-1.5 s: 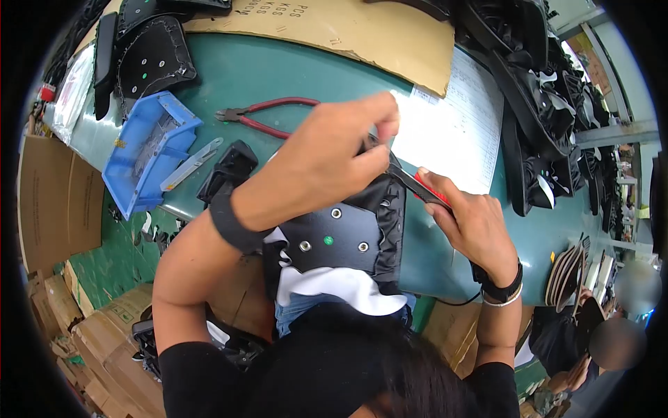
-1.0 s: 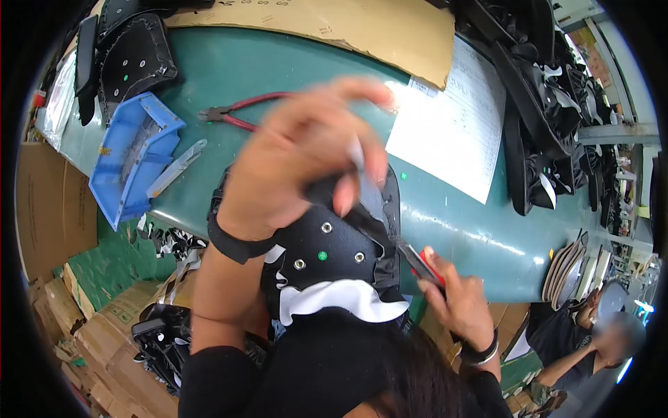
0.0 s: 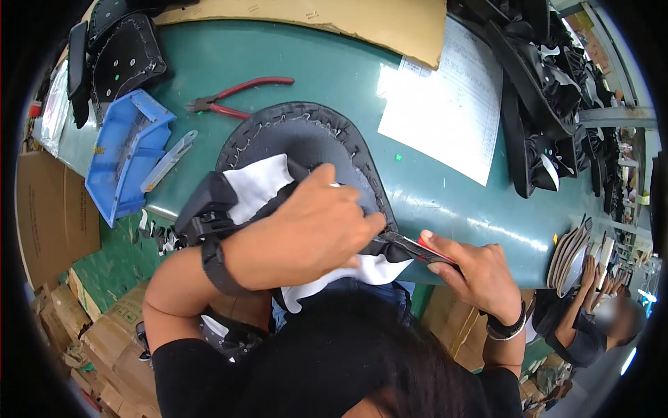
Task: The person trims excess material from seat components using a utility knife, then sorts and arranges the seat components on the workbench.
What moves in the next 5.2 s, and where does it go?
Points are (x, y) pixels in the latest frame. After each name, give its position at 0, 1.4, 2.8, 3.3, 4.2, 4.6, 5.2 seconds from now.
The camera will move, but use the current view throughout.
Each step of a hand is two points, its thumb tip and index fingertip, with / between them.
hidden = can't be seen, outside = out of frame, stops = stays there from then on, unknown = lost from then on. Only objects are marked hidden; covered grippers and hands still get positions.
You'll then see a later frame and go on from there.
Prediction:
red utility knife: (426, 251) (440, 215) (388, 219) (392, 199) (418, 212) (441, 215) (404, 242)
black seat with stapled edge: (303, 193) (297, 174) (304, 176) (305, 151) (290, 208) (283, 198) (290, 201)
black and white fabric strip: (350, 266) (346, 229) (355, 106) (278, 182) (343, 210) (358, 205) (287, 200)
left hand: (352, 263)/(343, 242) (394, 187)/(387, 175) (357, 61)/(357, 60) (359, 152)/(341, 144) (320, 202)/(285, 203) (372, 212)/(351, 208) (311, 160)/(289, 179)
right hand: (435, 269)/(426, 234) (433, 235)/(455, 200) (387, 242)/(395, 201) (387, 206)/(389, 171) (437, 233)/(421, 195) (432, 234)/(443, 192) (403, 265)/(412, 225)

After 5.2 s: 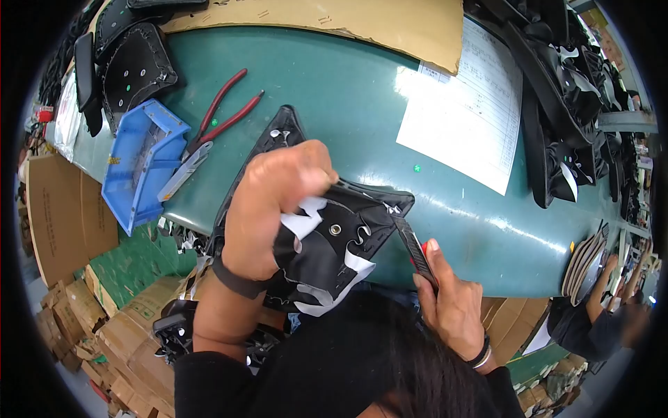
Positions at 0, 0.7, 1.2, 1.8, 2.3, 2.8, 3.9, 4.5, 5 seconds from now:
red utility knife: (420, 256) (405, 232) (363, 284) (422, 195) (426, 243) (434, 240) (448, 250) (454, 253) (453, 248)
black seat with stapled edge: (308, 209) (298, 205) (330, 204) (323, 178) (72, 49) (87, 111) stops
black and white fabric strip: (303, 219) (339, 271) (218, 278) hidden hidden hidden (289, 277) (264, 242) hidden
left hand: (326, 184)/(304, 202) (363, 220)/(345, 225) (106, 266)/(155, 258) (230, 281)/(244, 269) (31, 180)/(70, 113) (295, 279)/(300, 281) (219, 221)/(245, 197) (251, 265)/(254, 266) (285, 222)/(290, 222)
right hand: (418, 278)/(429, 240) (410, 257)/(415, 216) (364, 308)/(368, 267) (410, 210)/(411, 189) (413, 256)/(415, 226) (428, 245)/(425, 227) (435, 255)/(433, 244) (447, 257)/(440, 244) (445, 250)/(444, 237)

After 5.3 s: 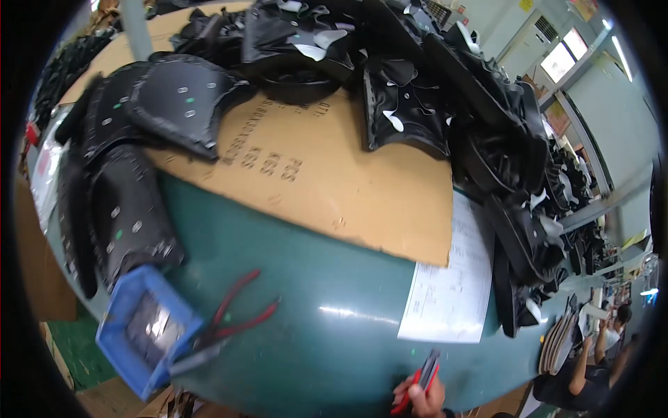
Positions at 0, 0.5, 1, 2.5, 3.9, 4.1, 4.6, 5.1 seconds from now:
red utility knife: (422, 380) (413, 379) (507, 373) (562, 89) (556, 85) (565, 173) (558, 166) (564, 127)
black untrimmed seat: hidden (433, 65) (433, 65) (425, 54) (471, 61) (471, 61) (471, 61) outside
black untrimmed seat: hidden hidden hidden (323, 9) (391, 107) (410, 159) stops
black untrimmed seat: (297, 52) (297, 52) (297, 52) (361, 136) (426, 242) stops
black untrimmed seat: hidden hidden hidden (566, 171) (566, 171) (523, 165) (533, 137) (484, 73)
black untrimmed seat: hidden hidden hidden hidden hidden (554, 177) (551, 136) (516, 163)
left hand: (301, 289)/(302, 290) (314, 319)/(312, 316) outside outside/(317, 16) outside (495, 153)/(487, 159) (524, 128)/(517, 127) outside/(454, 35)
right hand: (405, 385)/(401, 382) (397, 387)/(405, 381) (488, 384)/(501, 372) (559, 69)/(550, 75) (551, 100)/(554, 92) (560, 179)/(565, 171) (558, 151)/(557, 154) (560, 140)/(559, 139)

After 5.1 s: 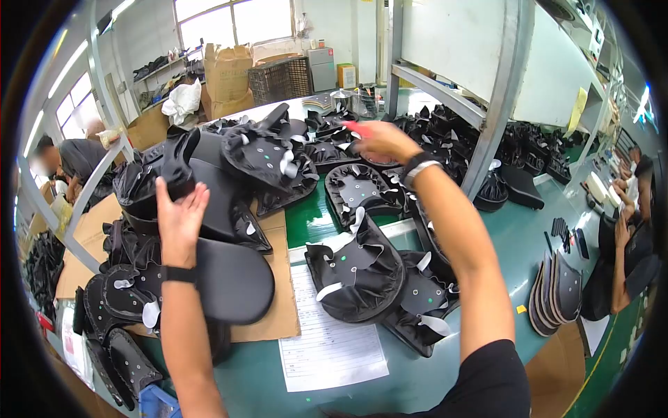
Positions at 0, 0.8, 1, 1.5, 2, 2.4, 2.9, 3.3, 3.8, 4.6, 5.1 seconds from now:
red utility knife: (356, 127) (450, 127) (388, 97) (380, 133) (425, 150) (267, 121) (374, 170) (384, 97) (347, 128) (430, 110) (347, 92)
black untrimmed seat: (362, 191) (332, 150) (211, 113) (239, 173) (239, 173) (239, 173) (239, 173) hidden hidden hidden hidden
black untrimmed seat: hidden (404, 157) (315, 108) (323, 176) (323, 176) (323, 176) (323, 176) (323, 176) (323, 176) hidden hidden
black untrimmed seat: (355, 274) (355, 274) (355, 274) (355, 274) (351, 282) (373, 278) (321, 341) (190, 207) (322, 258) stops
black untrimmed seat: hidden hidden hidden hidden (420, 146) (236, 130) (229, 290) (200, 273) (174, 255) (199, 252) (199, 248)
black untrimmed seat: hidden hidden hidden (375, 158) (375, 158) (375, 158) (378, 159) (348, 120) (211, 153) stops
black untrimmed seat: hidden hidden hidden hidden hidden hidden hidden hidden hidden (420, 139) (282, 165)
left hand: (157, 177)/(193, 184) (315, 168)/(313, 157) (188, 125)/(189, 130) (237, 182)/(225, 169) (305, 304)/(288, 300) (335, 293)/(344, 296) (264, 328)/(262, 306) (149, 226)/(151, 217) (179, 244)/(164, 221) (185, 239)/(171, 223) (190, 225)/(165, 202)
right hand: (360, 144)/(361, 142) (439, 118)/(439, 121) (374, 83)/(376, 85) (379, 145)/(377, 130) (420, 158)/(421, 156) (256, 127)/(259, 115) (373, 183)/(376, 171) (365, 110)/(373, 101) (353, 140)/(353, 129) (414, 110)/(424, 96) (329, 105)/(327, 89)

